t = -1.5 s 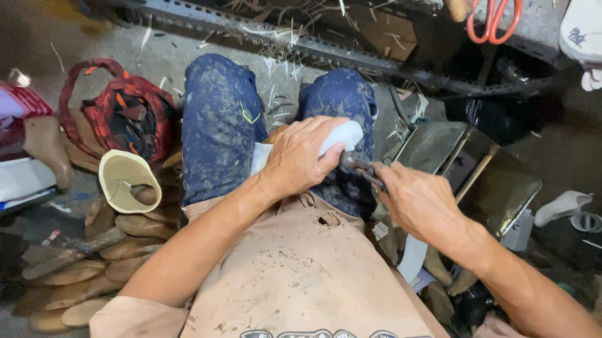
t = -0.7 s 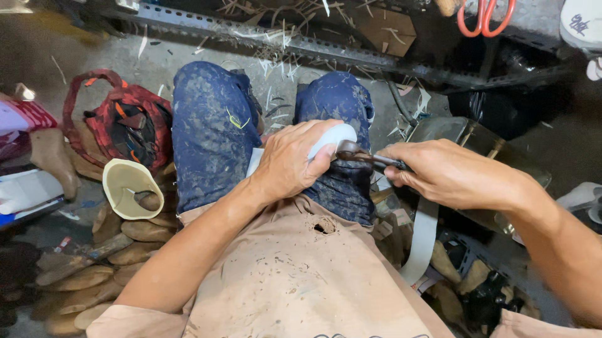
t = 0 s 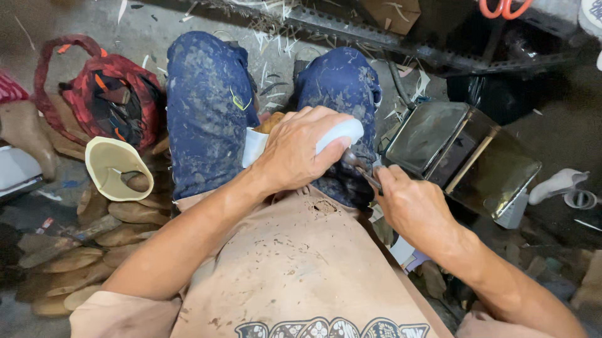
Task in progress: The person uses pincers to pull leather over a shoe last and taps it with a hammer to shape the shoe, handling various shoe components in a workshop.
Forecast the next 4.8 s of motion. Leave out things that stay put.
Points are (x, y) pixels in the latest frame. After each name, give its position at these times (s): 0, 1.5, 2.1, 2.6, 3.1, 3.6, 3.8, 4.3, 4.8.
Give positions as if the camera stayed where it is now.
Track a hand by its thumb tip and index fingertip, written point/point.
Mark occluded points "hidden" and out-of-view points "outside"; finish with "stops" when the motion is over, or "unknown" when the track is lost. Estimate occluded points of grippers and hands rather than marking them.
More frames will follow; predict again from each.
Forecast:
white shoe upper on wooden last: (306, 141) (321, 146) (324, 128) (326, 124) (321, 150) (308, 146) (302, 145) stops
metal lasting pincers: (365, 173) (359, 180) (363, 160) (362, 150) (352, 186) (355, 205) stops
wooden-handled cobbler's hammer: outside outside outside outside outside outside outside (485, 123) (459, 164)
left hand: (347, 145)/(354, 123) (353, 151)/(362, 126) (337, 122)/(352, 100) (337, 121)/(354, 101) (347, 158)/(361, 131) (370, 147)/(363, 125) (365, 147)/(354, 122) (358, 142)/(344, 118) (354, 148)/(346, 123)
right hand: (382, 197)/(383, 179) (366, 196)/(368, 187) (374, 173)/(364, 177) (373, 163)/(371, 177) (352, 199)/(356, 216) (440, 76)/(425, 65) outside (434, 143)/(422, 166) (396, 165)/(381, 148)

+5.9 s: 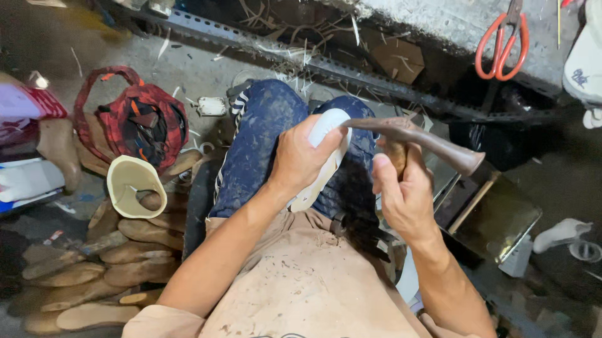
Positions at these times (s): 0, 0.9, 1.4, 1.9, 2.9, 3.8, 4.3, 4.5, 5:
white shoe upper on wooden last: (322, 158) (317, 156) (321, 154) (318, 154) (306, 163) (307, 168) (306, 167) (319, 172) (313, 178)
wooden-handled cobbler's hammer: (403, 136) (395, 138) (389, 149) (397, 134) (421, 164) (419, 161) (410, 201) (433, 195) (445, 194)
left hand: (340, 132)/(331, 123) (336, 128)/(324, 125) (337, 128)/(327, 121) (334, 126)/(327, 117) (346, 174)/(329, 125) (352, 175)/(330, 130) (349, 171)/(323, 127) (351, 181)/(346, 143) (370, 174)/(352, 155)
right hand: (381, 155)/(378, 145) (376, 139)/(375, 164) (371, 150)/(386, 155) (373, 142)/(374, 148) (389, 159)/(387, 148) (381, 154)/(385, 145) (390, 202)/(396, 190) (409, 199)/(408, 192) (417, 198)/(412, 175)

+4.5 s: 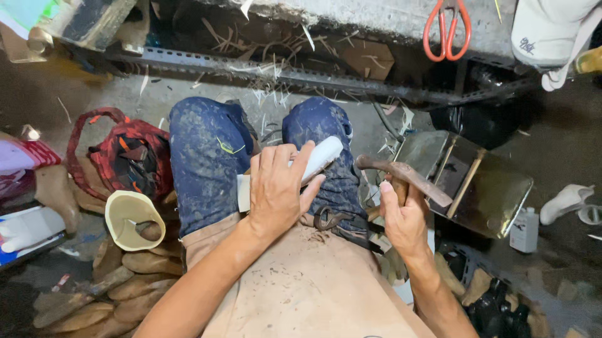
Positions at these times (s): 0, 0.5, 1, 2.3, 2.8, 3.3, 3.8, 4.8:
white shoe upper on wooden last: (290, 173) (285, 179) (283, 179) (288, 170) (295, 169) (295, 168) (290, 171) (266, 171)
wooden-handled cobbler's hammer: (401, 177) (389, 169) (399, 138) (391, 193) (417, 162) (414, 143) (351, 166) (334, 152)
left hand: (322, 177)/(309, 142) (337, 166)/(319, 153) (336, 168)/(316, 152) (341, 179)/(334, 157) (333, 176)/(325, 159) (323, 184)/(313, 157) (313, 184)/(305, 160) (282, 182)/(278, 159)
right hand: (384, 186)/(382, 180) (380, 180)/(373, 160) (362, 158)/(376, 181) (389, 190)/(391, 190) (410, 173)/(401, 192) (403, 158)/(402, 149) (361, 185)/(354, 169) (340, 166)/(343, 173)

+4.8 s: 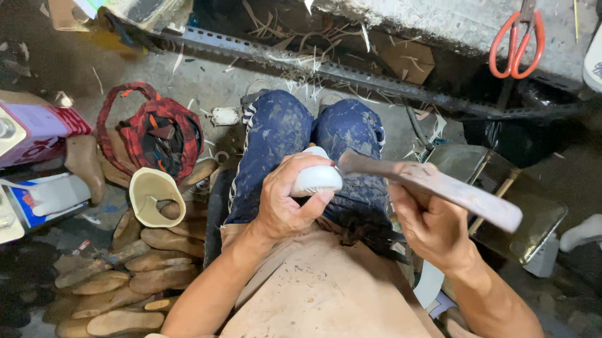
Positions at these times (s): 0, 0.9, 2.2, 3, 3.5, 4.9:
white shoe upper on wooden last: (315, 176) (339, 173) (322, 172) (353, 200) (360, 210) (322, 182)
metal lasting pincers: (369, 235) (369, 235) (369, 235) (391, 252) (416, 267) (379, 130)
wooden-handled cobbler's hammer: (419, 180) (482, 3) (471, 98) stops
left hand: (332, 190)/(328, 164) (293, 255)/(289, 212) (337, 153)/(306, 123) (352, 221)/(353, 166) (355, 240)/(386, 190) (323, 164)/(314, 126)
right hand: (394, 180)/(393, 186) (452, 13)/outside (381, 218)/(387, 210) (395, 286)/(377, 260) (415, 299)/(395, 288) (357, 154)/(363, 137)

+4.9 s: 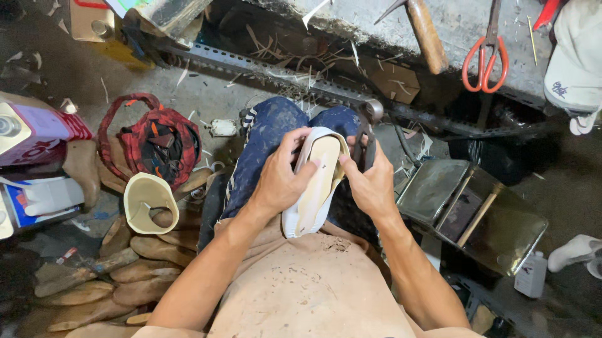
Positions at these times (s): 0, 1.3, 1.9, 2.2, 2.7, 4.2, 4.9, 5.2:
white shoe upper on wooden last: (315, 180) (305, 171) (319, 170) (325, 174) (316, 163) (317, 169) (329, 158) (326, 159)
metal lasting pincers: (367, 136) (375, 173) (349, 211) (358, 215) (342, 189) (355, 255) stops
left hand: (316, 162)/(309, 129) (319, 128)/(323, 140) (329, 131)/(341, 126) (341, 135)/(348, 130) (324, 119)/(331, 114) (320, 166)/(299, 125) (364, 171)/(342, 118) (359, 172)/(337, 123)
right hand: (347, 156)/(353, 141) (360, 180)/(358, 169) (346, 236)/(335, 226) (352, 240)/(343, 223) (336, 202)/(329, 201) (482, 137)/(474, 114) outside outside

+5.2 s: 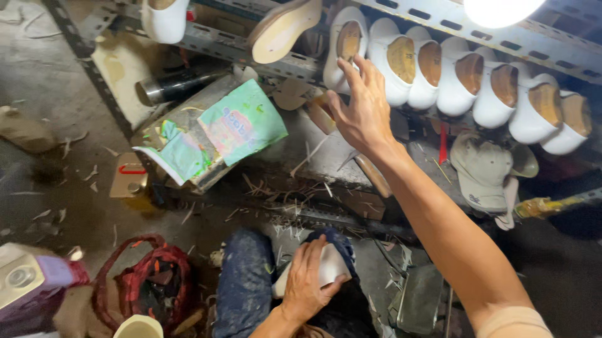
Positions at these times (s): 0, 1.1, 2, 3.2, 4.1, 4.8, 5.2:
white shoe upper on wooden last: (318, 269) (316, 262) (316, 270) (309, 282) (302, 274) (301, 269) (298, 254)
white lasted shoe with attached insole: (165, 19) (298, 179) outside (436, 302) (458, 269) (185, 29) outside
left hand: (346, 277)/(323, 239) (336, 270)/(314, 229) (355, 290)/(352, 250) (351, 304)/(346, 273) (304, 244)/(292, 233) (300, 248)/(302, 238) (292, 242)/(301, 233)
right hand: (331, 94)/(340, 61) (348, 209)/(317, 187) outside/(409, 336) (431, 311)/(418, 293) (477, 271)/(435, 231) (182, 9)/(187, 14) outside

